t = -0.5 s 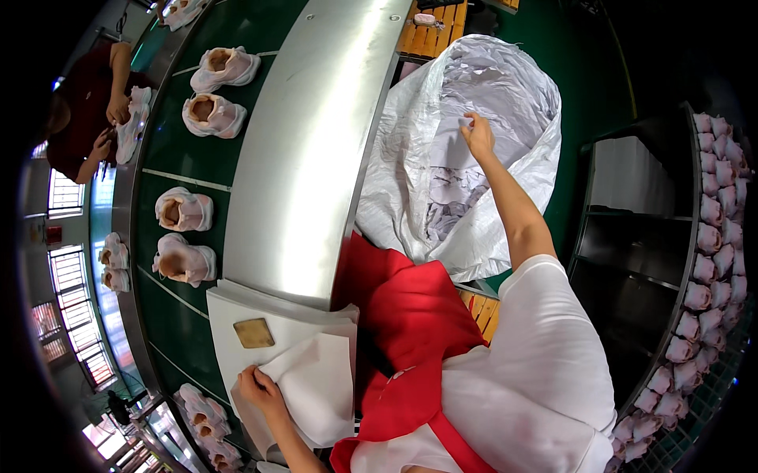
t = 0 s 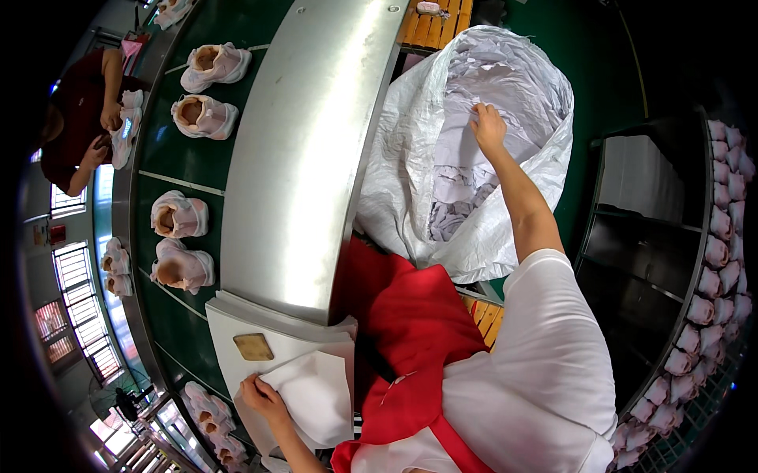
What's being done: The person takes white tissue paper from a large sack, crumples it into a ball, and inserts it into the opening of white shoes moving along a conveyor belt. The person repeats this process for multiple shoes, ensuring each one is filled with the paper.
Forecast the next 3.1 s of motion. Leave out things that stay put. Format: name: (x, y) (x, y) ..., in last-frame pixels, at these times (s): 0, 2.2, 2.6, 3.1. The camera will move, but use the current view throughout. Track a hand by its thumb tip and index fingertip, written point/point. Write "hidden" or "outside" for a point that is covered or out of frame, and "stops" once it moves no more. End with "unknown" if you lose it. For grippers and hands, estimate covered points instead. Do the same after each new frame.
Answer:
white tissue paper sheet: (310, 394) (303, 472) (283, 435) (323, 467)
crinkled grayish tissue paper: (471, 121) (254, 452) (231, 435) (259, 453)
left hand: (256, 379)/(257, 375) outside/(205, 447) (311, 437)/(246, 411) (266, 457)/(265, 430)
right hand: (473, 123)/(476, 111) (286, 452)/(248, 421) (262, 445)/(230, 419) (335, 472)/outside

